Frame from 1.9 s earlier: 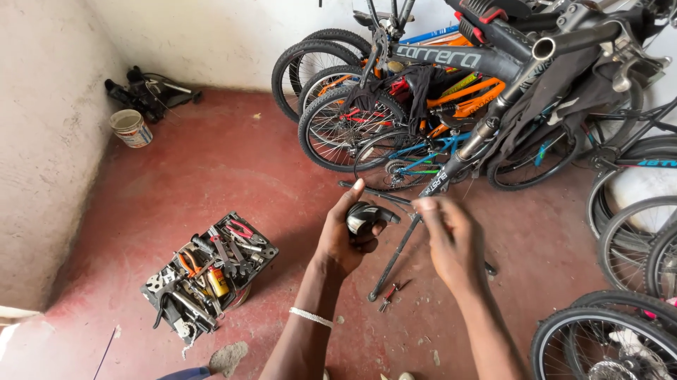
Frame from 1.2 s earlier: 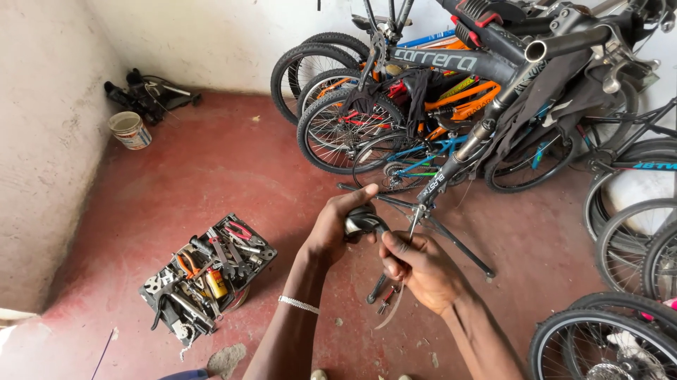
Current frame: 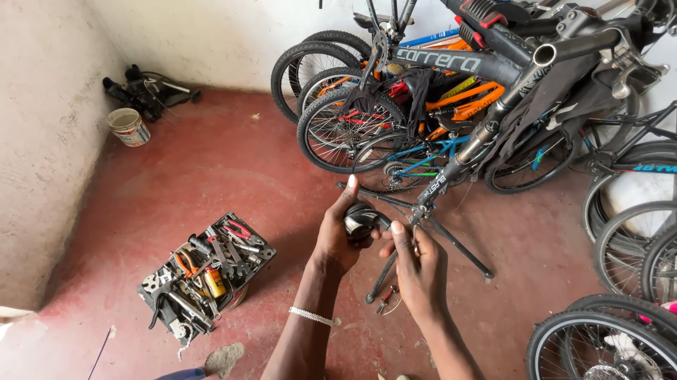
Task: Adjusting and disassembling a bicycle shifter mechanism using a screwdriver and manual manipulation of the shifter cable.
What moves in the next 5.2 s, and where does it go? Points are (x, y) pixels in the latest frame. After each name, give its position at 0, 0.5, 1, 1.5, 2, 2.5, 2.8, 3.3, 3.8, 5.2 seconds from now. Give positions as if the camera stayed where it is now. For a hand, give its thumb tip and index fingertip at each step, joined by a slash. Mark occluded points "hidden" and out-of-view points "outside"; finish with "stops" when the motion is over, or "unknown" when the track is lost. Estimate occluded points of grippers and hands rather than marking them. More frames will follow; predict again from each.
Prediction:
black twist shifter with cable: (363, 221) (360, 218) (363, 216) (367, 204) (383, 192) (376, 198) (362, 192) (357, 193) (357, 198) (374, 191)
red-handled screwdriver: (416, 249) (414, 258) (412, 249) (409, 243) (427, 253) (409, 256) (419, 256) (393, 239) (378, 244) (397, 223)
left hand: (347, 179)/(365, 209) (338, 175)/(363, 207) (332, 174)/(373, 205) (330, 176)/(380, 188) (360, 165)/(396, 184) (338, 168)/(384, 184) (331, 169)/(375, 182) (316, 171)/(370, 183) (337, 166)/(374, 189) (349, 173)/(377, 183)
right hand: (396, 228)/(383, 238) (388, 235)/(403, 225) (373, 235)/(396, 218) (383, 226)/(389, 232) (396, 229)/(415, 217) (383, 226)/(395, 229) (399, 249)/(400, 235) (396, 252)/(385, 227) (383, 253)/(373, 242) (395, 235)/(395, 224)

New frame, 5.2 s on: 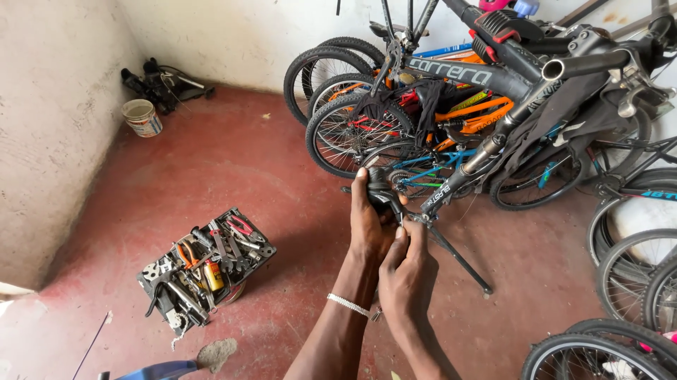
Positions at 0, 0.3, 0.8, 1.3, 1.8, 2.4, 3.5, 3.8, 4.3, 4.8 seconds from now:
black twist shifter with cable: (381, 193) (385, 193) (388, 196) (373, 198) (384, 206) (386, 210) (382, 216) (384, 217) (389, 212) (382, 224)
red-handled screwdriver: (402, 226) (406, 225) (403, 231) (391, 228) (406, 231) (402, 224) (402, 228) (402, 229) (406, 236) (395, 253)
left hand: (358, 174)/(385, 185) (364, 176)/(387, 190) (369, 181)/(400, 190) (352, 180)/(379, 189) (362, 194)/(390, 199) (375, 194)/(387, 203) (375, 198)/(382, 199) (374, 197)/(383, 201) (361, 188)/(393, 200) (367, 192)/(395, 212)
right hand: (399, 237)/(400, 226) (401, 238)/(404, 236) (403, 242)/(406, 233) (392, 239)/(394, 237) (403, 240)/(409, 247) (399, 225)/(397, 239) (400, 225)/(398, 242) (398, 225)/(396, 241) (401, 245)/(402, 239) (392, 261)/(396, 270)

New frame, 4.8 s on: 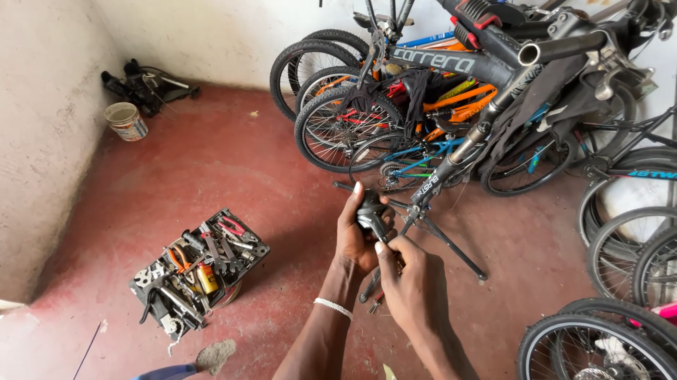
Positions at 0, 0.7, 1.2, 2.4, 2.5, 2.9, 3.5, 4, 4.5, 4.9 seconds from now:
black twist shifter with cable: (371, 215) (370, 227) (364, 219) (382, 207) (381, 208) (375, 207) (362, 204) (375, 210) (379, 215) (372, 211)
red-handled screwdriver: (385, 243) (402, 245) (377, 232) (389, 229) (390, 229) (390, 227) (400, 245) (394, 247) (393, 236) (387, 230)
left hand: (355, 184)/(383, 202) (368, 198)/(385, 214) (358, 186)/(379, 196) (358, 179)/(383, 186) (357, 178)/(382, 188) (355, 182)/(373, 186) (322, 182)/(372, 169) (359, 180)/(384, 193) (375, 187)/(390, 204) (348, 183)/(380, 196)
right hand: (382, 251)/(386, 259) (391, 249)/(388, 259) (378, 234)/(377, 243) (369, 226)/(409, 206) (372, 227)/(406, 204) (380, 225)/(404, 218) (384, 241)/(396, 240) (380, 242)/(388, 253) (390, 245)/(387, 236) (387, 238)/(386, 233)

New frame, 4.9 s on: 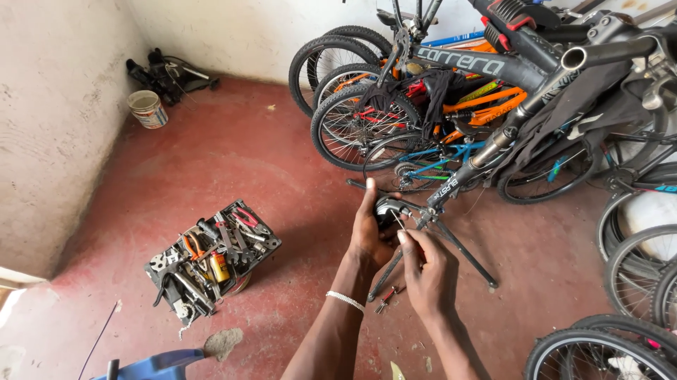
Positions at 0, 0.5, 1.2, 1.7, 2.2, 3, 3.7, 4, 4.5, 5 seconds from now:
black twist shifter with cable: (388, 211) (391, 206) (392, 210) (399, 215) (413, 219) (425, 223) (418, 232) (437, 226) (442, 222) (452, 227)
red-handled screwdriver: (404, 231) (410, 232) (437, 242) (418, 234) (426, 232) (444, 235) (452, 238) (462, 233) (479, 225) (496, 216)
left hand: (365, 181)/(397, 196) (354, 187)/(406, 191) (372, 190)/(394, 199) (382, 187)/(407, 197) (403, 197)/(413, 207) (411, 204)/(420, 210) (413, 193)/(423, 240) (432, 202)/(437, 242) (426, 204)/(438, 223) (444, 201)/(449, 218)
right hand: (403, 240)/(402, 234) (409, 241)/(403, 237) (408, 231)/(415, 229) (390, 229)/(409, 234) (400, 233)/(419, 244) (415, 231)/(425, 244) (425, 224)/(428, 243) (447, 209)/(449, 232) (470, 210)/(454, 224) (482, 202)/(465, 214)

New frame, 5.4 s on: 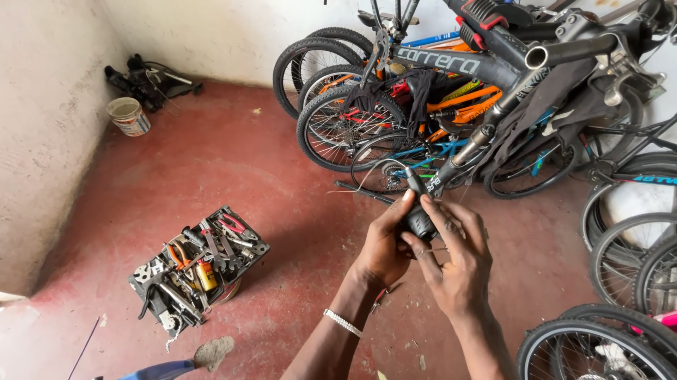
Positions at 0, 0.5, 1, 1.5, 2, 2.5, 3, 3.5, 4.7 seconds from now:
black twist shifter with cable: (418, 216) (422, 216) (424, 217) (399, 222) (385, 218) (379, 219) (385, 220) (385, 217) (390, 209)
red-handled screwdriver: (467, 228) (450, 248) (448, 265) (458, 227) (406, 225) (398, 223) (406, 220) (405, 216) (405, 204)
left hand: (406, 195)/(423, 206) (399, 191)/(433, 205) (400, 191)/(443, 208) (375, 187)/(414, 197) (369, 183)/(400, 199) (371, 184)/(395, 194) (387, 184)/(393, 209) (387, 184)/(394, 205) (395, 182)/(399, 203)
right hand: (408, 237)/(425, 199) (410, 247)/(431, 224) (416, 243)/(426, 226) (444, 224)/(440, 194) (404, 236)/(399, 213) (390, 227)/(381, 220) (402, 225)/(394, 219) (398, 221)/(393, 215) (408, 209)/(411, 207)

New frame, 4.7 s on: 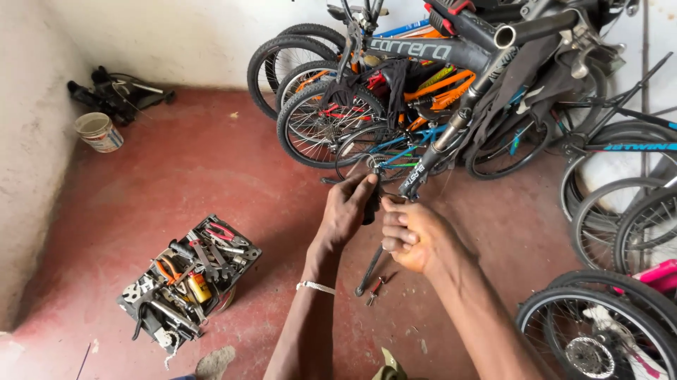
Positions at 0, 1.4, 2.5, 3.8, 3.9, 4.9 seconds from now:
black twist shifter with cable: (370, 205) (384, 194) (379, 208) (359, 212) (358, 213) (371, 221)
red-handled screwdriver: (385, 198) (414, 195) hidden (366, 223) (366, 224) (387, 226)
left hand: (373, 178)/(379, 198) (331, 166)/(389, 173) (348, 187)/(395, 195) (337, 192)/(378, 196) (339, 191)/(380, 196) (361, 191)/(393, 199)
right hand: (388, 203)/(391, 201) (397, 194)/(401, 189) (394, 238)/(388, 229) (368, 221)/(367, 219) (366, 220)/(365, 220) (387, 230)/(391, 242)

